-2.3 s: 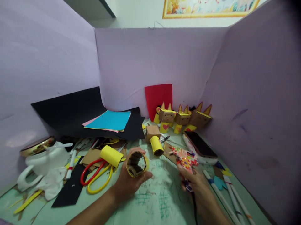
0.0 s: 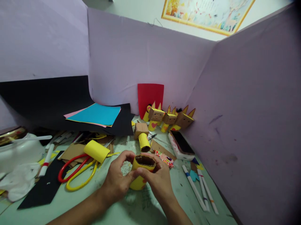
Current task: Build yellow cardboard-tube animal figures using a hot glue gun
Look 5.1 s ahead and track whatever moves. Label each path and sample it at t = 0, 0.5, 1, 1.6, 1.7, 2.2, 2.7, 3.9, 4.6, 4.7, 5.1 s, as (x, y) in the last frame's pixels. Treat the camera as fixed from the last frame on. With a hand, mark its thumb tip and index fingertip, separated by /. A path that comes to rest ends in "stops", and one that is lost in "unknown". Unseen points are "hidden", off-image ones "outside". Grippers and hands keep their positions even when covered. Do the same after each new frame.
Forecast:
yellow cardboard tube with pink spots: (142, 172) (143, 170) (137, 161) (134, 154) (133, 154) (133, 153) (131, 154) stops
floral-patterned hot glue gun: (165, 159) (165, 159) (165, 159) (172, 156) (175, 153) (167, 150) (157, 157) (156, 159) (159, 157) stops
left hand: (140, 168)/(136, 160) (140, 173)/(138, 161) (141, 182)/(143, 162) (136, 170)/(137, 150) (135, 169)/(136, 151) (132, 164)/(134, 147) (131, 161)/(134, 147) (131, 158)/(132, 148) (128, 157)/(132, 147) stops
right hand: (135, 170)/(140, 157) (136, 175)/(142, 155) (163, 167)/(158, 144) (169, 164)/(171, 169) (170, 162)/(171, 165) (169, 161)/(160, 159) (158, 172)/(151, 172) (157, 173)/(152, 176) (158, 170)/(154, 174) stops

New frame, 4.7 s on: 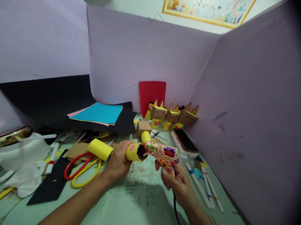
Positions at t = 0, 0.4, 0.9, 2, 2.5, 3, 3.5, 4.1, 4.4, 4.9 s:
yellow cardboard tube with pink spots: (135, 152) (133, 151) (134, 151) (133, 150) (132, 148) (132, 146) stops
left hand: (131, 155)/(135, 145) (129, 154)/(134, 144) (128, 153)/(133, 144) (128, 152)/(132, 142) (127, 151)/(131, 141) stops
right hand: (162, 167)/(157, 171) (162, 167)/(158, 171) (163, 166)/(160, 170) (162, 165)/(159, 167) (162, 164)/(160, 168) (167, 168)/(158, 164) (164, 174)/(163, 180) (163, 175)/(160, 178) (163, 173)/(161, 174) (165, 169)/(163, 172)

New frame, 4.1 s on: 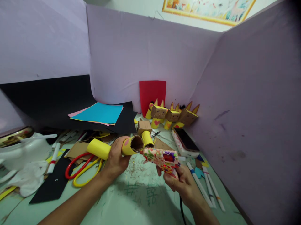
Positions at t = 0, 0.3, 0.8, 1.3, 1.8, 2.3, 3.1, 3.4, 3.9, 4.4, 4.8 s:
yellow cardboard tube with pink spots: (131, 146) (130, 146) (130, 146) (131, 147) (131, 148) (132, 149) (147, 153) (145, 160) (145, 160) (135, 147) (134, 147)
floral-patterned hot glue gun: (162, 159) (164, 158) (165, 156) (167, 155) (167, 154) (167, 154) (168, 148) (165, 148) (181, 144) (181, 152) (170, 164)
left hand: (131, 150)/(130, 139) (131, 149)/(130, 139) (131, 149)/(130, 139) (131, 150)/(131, 140) (131, 152)/(131, 141) (132, 152)/(132, 142) (145, 160)/(144, 147) (148, 170)/(148, 154) (148, 169)/(148, 156) (135, 153)/(134, 141) (132, 150)/(132, 140)
right hand: (163, 174)/(160, 177) (164, 172)/(162, 174) (165, 168)/(164, 172) (165, 167)/(163, 170) (165, 168)/(164, 169) (165, 167)/(164, 171) (155, 154)/(158, 146) (153, 157)/(155, 147) (169, 157)/(170, 149) (180, 165)/(171, 162) (169, 180)/(173, 193)

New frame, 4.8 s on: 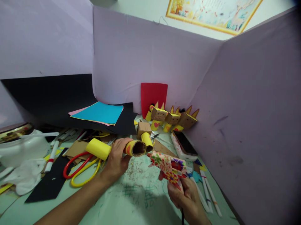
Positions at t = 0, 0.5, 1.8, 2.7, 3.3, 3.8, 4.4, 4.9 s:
yellow cardboard tube with pink spots: (134, 148) (134, 149) (140, 158) (140, 158) (136, 151) (130, 143) (134, 151) (131, 146)
floral-patterned hot glue gun: (169, 167) (168, 167) (163, 150) (163, 158) (163, 166) (163, 166) hidden hidden
cardboard animal head on yellow tube: (145, 133) (145, 133) (145, 133) (155, 133) (164, 132) (164, 136) (169, 141) (169, 141)
left hand: (132, 151)/(133, 141) (130, 150)/(133, 141) (142, 169)/(142, 156) (142, 168)/(142, 156) (138, 162)/(136, 146) (132, 151)/(128, 139) (134, 155)/(130, 144) (127, 155)/(128, 141)
right hand: (168, 183)/(172, 196) (167, 182)/(162, 183) (162, 152)/(165, 159) unknown

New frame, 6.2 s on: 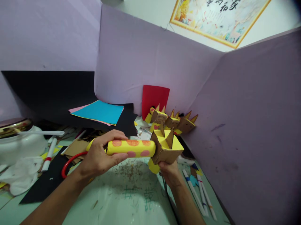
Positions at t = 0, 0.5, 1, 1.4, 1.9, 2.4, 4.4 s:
yellow cardboard tube with pink spots: (131, 148) (132, 149) (132, 151) (133, 151) (132, 151) (132, 149) (141, 137)
left hand: (130, 152)/(127, 142) (129, 153)/(129, 143) (127, 154)/(128, 143) (129, 155)/(129, 143) (123, 139)/(125, 143) (123, 139)/(123, 136) (142, 137)/(135, 125)
right hand: (157, 163)/(159, 147) (157, 164)/(157, 148) (158, 165)/(158, 146) (158, 166)/(159, 146) (156, 164)/(157, 147) (156, 163)/(156, 150) (165, 152)/(158, 148)

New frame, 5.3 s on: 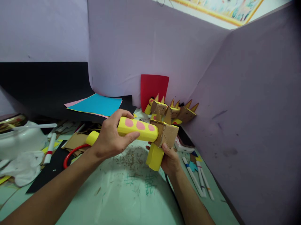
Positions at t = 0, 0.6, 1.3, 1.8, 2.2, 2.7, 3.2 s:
yellow cardboard tube with pink spots: (138, 129) (137, 129) (138, 129) (160, 114) (165, 114) (161, 117) (155, 120)
cardboard animal head on yellow tube: (163, 138) (164, 138) (164, 138) (157, 142) (157, 141) (155, 142) (151, 143)
left hand: (137, 130)/(132, 119) (135, 132)/(131, 119) (137, 134)/(132, 118) (138, 127)/(128, 111) (146, 138)/(142, 135) (146, 137)/(140, 133) (143, 136)/(144, 142)
right hand: (163, 144)/(159, 134) (161, 145)/(157, 136) (162, 144)/(158, 134) (168, 135)/(149, 135) (170, 137)/(153, 139) (166, 137)/(149, 140) (161, 138)/(145, 143)

